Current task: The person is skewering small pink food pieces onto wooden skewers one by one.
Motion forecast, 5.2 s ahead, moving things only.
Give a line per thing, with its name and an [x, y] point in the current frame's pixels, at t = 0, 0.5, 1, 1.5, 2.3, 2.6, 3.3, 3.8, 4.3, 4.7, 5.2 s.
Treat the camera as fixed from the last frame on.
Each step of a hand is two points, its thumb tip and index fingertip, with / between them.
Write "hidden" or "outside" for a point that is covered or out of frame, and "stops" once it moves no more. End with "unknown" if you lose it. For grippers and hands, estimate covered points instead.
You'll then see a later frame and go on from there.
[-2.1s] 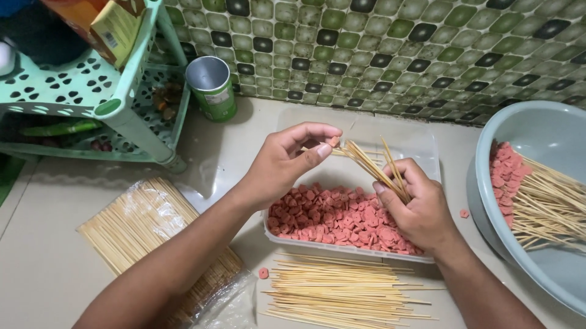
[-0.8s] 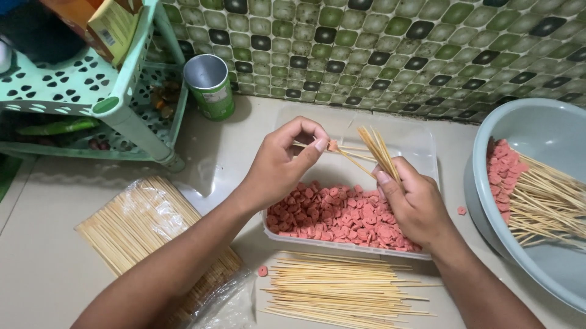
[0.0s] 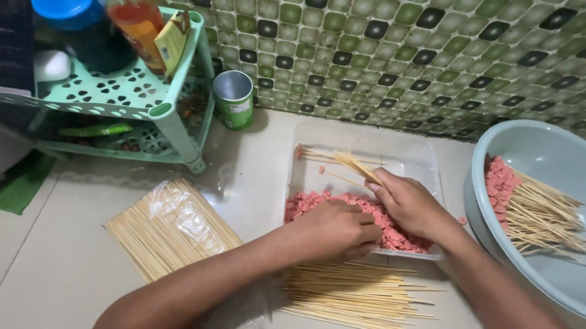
bundle of wooden skewers: [361, 169] [333, 147] [329, 147] [332, 142] [325, 150] [328, 150] [364, 173] [359, 184] [359, 185] [370, 173] [394, 170]
small pink food piece: [321, 170] [296, 155] hidden hidden hidden hidden hidden hidden hidden hidden hidden
small pink food piece: hidden hidden hidden hidden hidden hidden hidden hidden hidden [359, 219] [348, 144]
single wooden skewer: [352, 182] [330, 161] [339, 163] [339, 163] [339, 163] [339, 163] [339, 163] [339, 163] [339, 163] [339, 163] hidden
left hand: [373, 246]/[369, 239] [373, 244]/[368, 238] [370, 245]/[365, 238] [371, 244]/[363, 238] [369, 243]/[361, 238] [369, 238]/[366, 235] [334, 212]/[344, 211] [336, 222]/[343, 218] [326, 216]/[334, 215] [351, 220]/[351, 220] [344, 148]/[343, 148]
right hand: [373, 187]/[373, 191] [347, 160]/[346, 163] [346, 160]/[345, 162] [348, 154]/[347, 155] [343, 165]/[346, 168] [345, 163]/[348, 166] [378, 191]/[366, 181] [377, 200]/[363, 191] [375, 203]/[367, 192] [382, 192]/[374, 181] [396, 187]/[394, 175]

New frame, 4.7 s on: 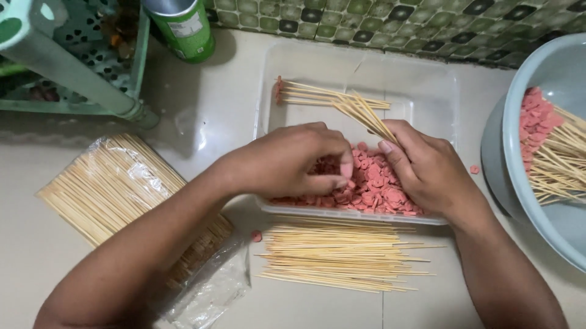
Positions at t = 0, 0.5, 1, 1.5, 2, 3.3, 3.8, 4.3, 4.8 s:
bundle of wooden skewers: [369, 120] [401, 115] [400, 121] [408, 118] [402, 122] [398, 118] [398, 109] [360, 110] [321, 93]
small pink food piece: [350, 185] [336, 83] [338, 86] [337, 87] [340, 89] [346, 101] [343, 94] [308, 115] hidden
single wooden skewer: hidden hidden hidden hidden hidden [373, 121] [373, 114] [349, 120] [327, 112]
left hand: [340, 186]/[340, 186] [329, 88]/[328, 88] [333, 95]/[333, 84] [332, 93]/[351, 74] [338, 98]/[351, 79] [341, 102]/[341, 101] [334, 100]/[338, 95] [365, 212]/[362, 202] [367, 211]/[362, 201]
right hand: [382, 146]/[374, 130] [402, 138]/[401, 121] [398, 138]/[402, 126] [403, 135]/[408, 127] [396, 139]/[403, 135] [396, 136]/[400, 134] [400, 130]/[394, 134] [374, 136]/[379, 138] [336, 106]/[346, 117]

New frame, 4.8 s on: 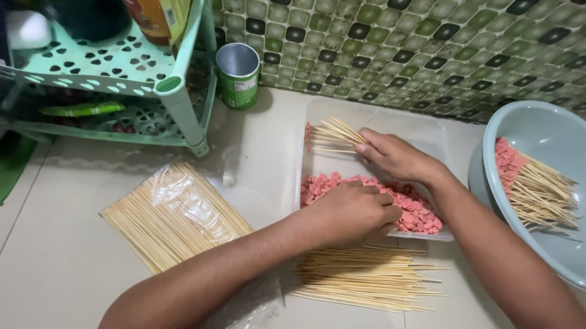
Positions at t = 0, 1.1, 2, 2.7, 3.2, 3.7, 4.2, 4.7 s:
bundle of wooden skewers: [346, 135] [346, 131] [367, 144] [371, 173] [373, 169] stops
left hand: [392, 225]/[386, 218] [389, 225]/[381, 219] [339, 192]/[354, 188] [358, 207]/[373, 206] [350, 205]/[357, 206] [349, 205]/[357, 202] [345, 208]/[350, 206] [347, 205]/[352, 203]
right hand: [358, 145]/[365, 154] [362, 141]/[363, 145] [381, 163]/[379, 165] [390, 189]/[376, 179] stops

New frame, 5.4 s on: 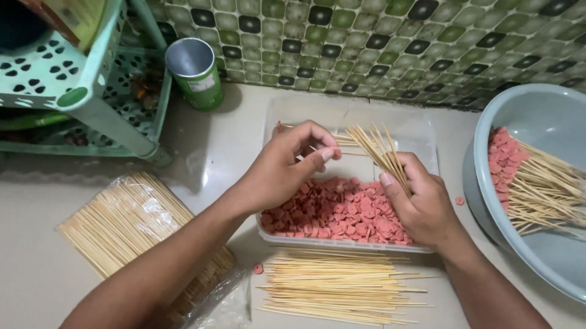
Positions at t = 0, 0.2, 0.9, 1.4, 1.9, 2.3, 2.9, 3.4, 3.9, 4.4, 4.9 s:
small pink food piece: [336, 154] [333, 141] [333, 140] [335, 142] [336, 141] [336, 143] [337, 144] [337, 146] [341, 153] [339, 153] [336, 144]
left hand: [329, 151]/[335, 145] [324, 140]/[328, 134] [326, 142]/[327, 135] [328, 147]/[328, 138] [328, 148]/[328, 138] [329, 147]/[328, 138] [329, 149]/[329, 139] [333, 154]/[335, 140] [339, 166]/[340, 148] [333, 151]/[337, 149] [359, 202]/[354, 192]
right hand: [385, 177]/[379, 167] [385, 179]/[381, 169] [382, 188]/[381, 176] stops

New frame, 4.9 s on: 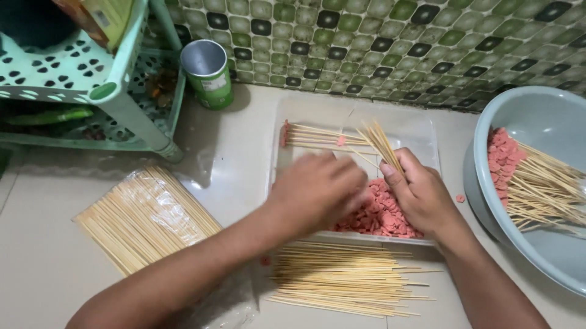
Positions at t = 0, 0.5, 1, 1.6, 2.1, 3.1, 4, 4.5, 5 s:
bundle of wooden skewers: [383, 148] [345, 144] [310, 134] [313, 128] [313, 128] [347, 157] [349, 164] [354, 159] [353, 159]
small pink food piece: [341, 141] [304, 155] hidden hidden hidden hidden hidden hidden hidden
single wooden skewer: [365, 158] [338, 159] [319, 153] [325, 154] stops
left hand: [364, 194]/[359, 185] [368, 216]/[359, 211] [363, 215]/[357, 209] [364, 216]/[359, 208] [362, 217]/[357, 208] [326, 204]/[334, 196] [323, 214]/[325, 209] [325, 216]/[329, 219] [322, 216]/[327, 213]
right hand: [385, 169]/[384, 171] [360, 162]/[363, 163] [326, 148]/[333, 152] [328, 139]/[334, 144] [328, 140]/[333, 147] [362, 177]/[360, 176] [369, 182]/[358, 175] [371, 178]/[360, 173] [371, 177]/[359, 171]

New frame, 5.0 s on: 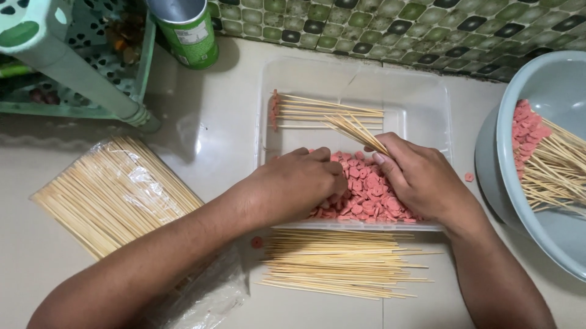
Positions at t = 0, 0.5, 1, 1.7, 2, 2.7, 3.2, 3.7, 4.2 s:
bundle of wooden skewers: [361, 135] [370, 130] [398, 121] [399, 128] [400, 127] [403, 128] [402, 128] [384, 120] [351, 113]
small pink food piece: hidden hidden [351, 121] [350, 96] [352, 97] [352, 105] [350, 110] [325, 113] [298, 122]
single wooden skewer: hidden hidden hidden hidden [373, 126] [374, 129] [374, 131] [360, 132] [335, 127]
left hand: [323, 200]/[328, 197] [341, 187]/[344, 188] [347, 119]/[353, 116] [342, 101]/[344, 93] [345, 103]/[345, 96] [351, 116]/[354, 89] [345, 106]/[348, 101] [386, 214]/[386, 201] [367, 220]/[363, 211]
right hand: [381, 157]/[367, 149] [384, 154]/[372, 146] [400, 144]/[392, 130] [396, 150]/[396, 138] [399, 148]/[394, 142] [399, 147]/[396, 145] [399, 146]/[394, 145] [391, 146]/[386, 149] [369, 135]/[371, 137]

